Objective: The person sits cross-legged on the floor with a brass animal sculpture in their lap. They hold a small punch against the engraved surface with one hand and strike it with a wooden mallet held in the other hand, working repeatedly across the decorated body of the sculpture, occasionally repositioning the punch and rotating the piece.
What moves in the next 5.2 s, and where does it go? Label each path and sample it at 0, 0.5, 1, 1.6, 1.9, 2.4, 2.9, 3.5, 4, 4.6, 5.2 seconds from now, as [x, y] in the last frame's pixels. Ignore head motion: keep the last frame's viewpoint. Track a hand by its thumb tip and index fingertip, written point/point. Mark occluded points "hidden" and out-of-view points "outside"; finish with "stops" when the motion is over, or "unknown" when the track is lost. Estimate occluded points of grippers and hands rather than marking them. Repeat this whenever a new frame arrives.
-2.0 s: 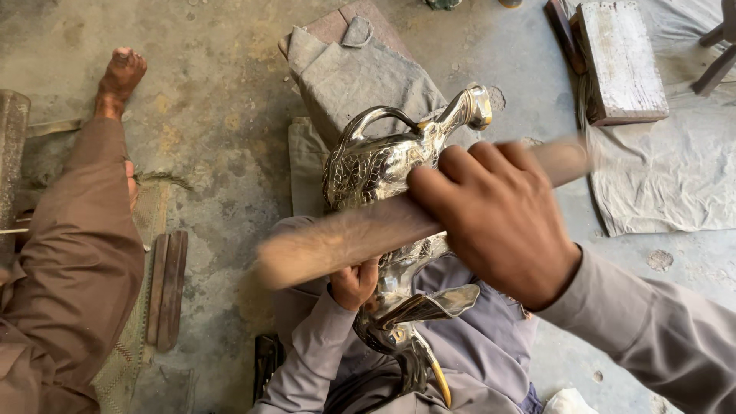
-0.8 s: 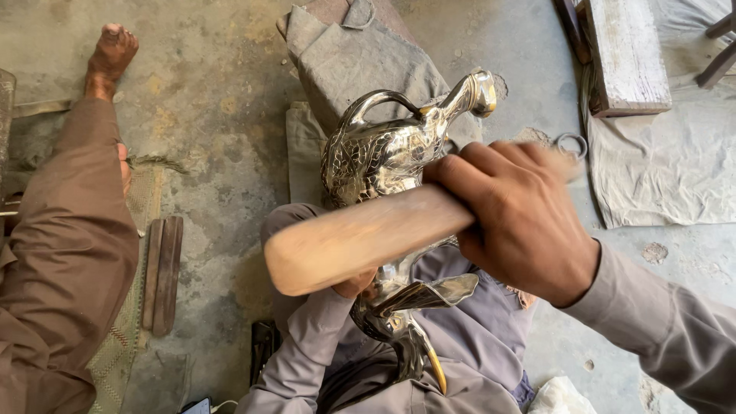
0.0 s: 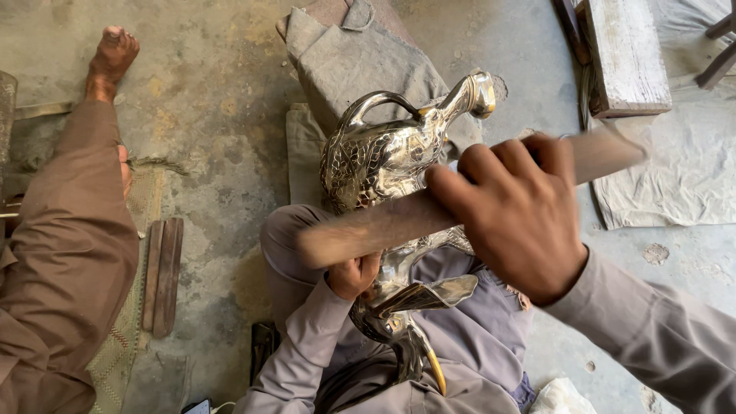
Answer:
engraved brass elephant sculpture: [379, 186] [381, 190] [379, 199] [385, 207] [382, 207] [371, 193] [363, 201] [377, 211] [378, 211] [369, 209] [385, 213]
flat wooden mallet stick: [466, 198] [505, 192] [493, 217] [526, 218] [522, 243] [501, 234] [467, 230] [474, 231] [565, 256] [545, 270] [549, 275]
small punch: hidden hidden hidden [298, 245] [331, 322] [309, 358] [285, 349] [296, 342] [302, 322] [358, 327] [398, 329]
orange-brown burlap pad: [522, 299] [522, 299] [522, 299] [522, 299] [522, 299] [522, 299] [522, 299] [522, 299] [522, 299] [518, 232] [506, 253]
left hand: [393, 234]/[383, 219] [397, 241]/[380, 217] [399, 247]/[387, 221] [312, 242]/[299, 226] [341, 322]/[340, 334] [315, 367]/[319, 373] [293, 345]/[285, 342] [306, 338]/[298, 340] [306, 316]/[304, 308] [391, 336]/[367, 308] [419, 334]/[402, 307]
right hand: [459, 194]/[436, 174] [460, 193]/[448, 180] [461, 205]/[464, 189] [529, 235]/[544, 210] [496, 250]/[499, 245] [476, 244]/[482, 236] [460, 264]/[477, 249] [465, 259]/[484, 249] [531, 259]/[540, 258] [515, 281]/[535, 270] [516, 277]/[520, 281]

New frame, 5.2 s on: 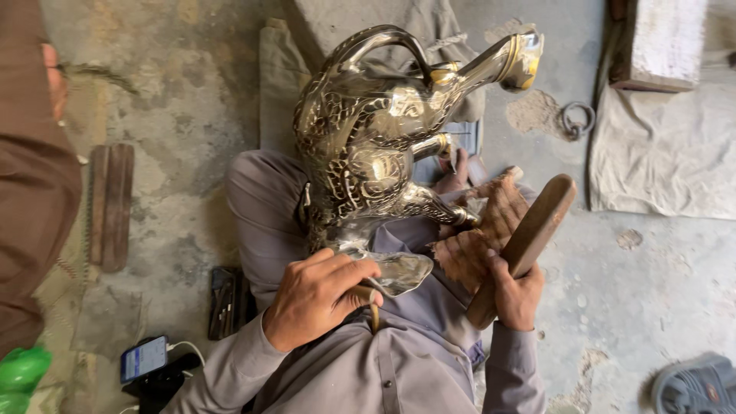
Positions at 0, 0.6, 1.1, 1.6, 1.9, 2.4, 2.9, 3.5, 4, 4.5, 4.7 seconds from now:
engraved brass elephant sculpture: [362, 170] [360, 153] [373, 155] [378, 159] stops
flat wooden mallet stick: [522, 250] [508, 241] [508, 179] [512, 131] [488, 98] [544, 132] [530, 106] [502, 68] [503, 100] [540, 133] [530, 133]
small punch: [361, 294] [305, 182] [367, 133] [360, 121] [356, 120] [358, 128] [351, 124] [360, 118] stops
orange-brown burlap pad: [485, 236] [478, 235] [498, 251] stops
left hand: [381, 302]/[368, 273] [318, 188]/[309, 171] [378, 146]/[366, 110] [377, 132]/[360, 110] [375, 131]/[360, 114] [374, 129]/[359, 127] [368, 135]/[354, 112] [375, 130]/[365, 109] [377, 130]/[364, 113] stops
right hand: [490, 248]/[493, 251] [480, 236]/[482, 237] [490, 212]/[514, 175] [509, 134]/[498, 83] [507, 122]/[497, 61] [519, 124]/[498, 78] [527, 103]/[515, 61] [514, 96]/[511, 33] [515, 102]/[499, 57] [517, 126]/[498, 84] [503, 126]/[496, 86]

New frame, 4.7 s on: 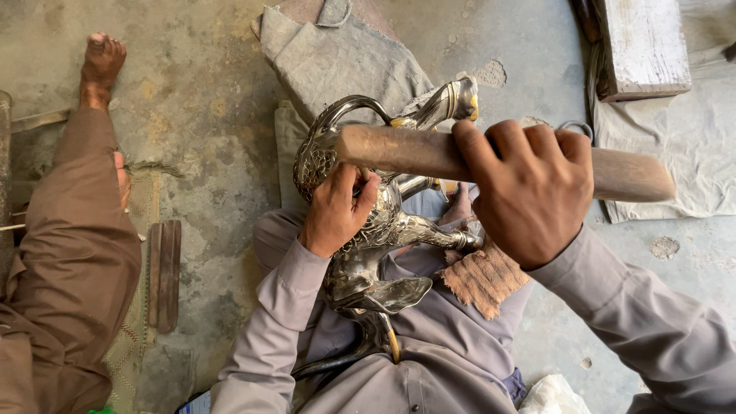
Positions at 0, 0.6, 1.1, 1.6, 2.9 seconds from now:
flat wooden mallet stick: [506, 162] [497, 150] [509, 116] [445, 133] [430, 157]
small punch: [363, 175] [339, 182] [349, 179] [345, 181] [349, 190]
left hand: [376, 178]/[363, 169] [357, 185]/[344, 175] [369, 181]/[353, 173] [367, 181]/[355, 179] [366, 188]/[353, 182]
right hand: [483, 160]/[465, 128] [501, 150]/[480, 117] [473, 119]/[449, 95] [453, 129]/[417, 99] [449, 162]/[431, 131]

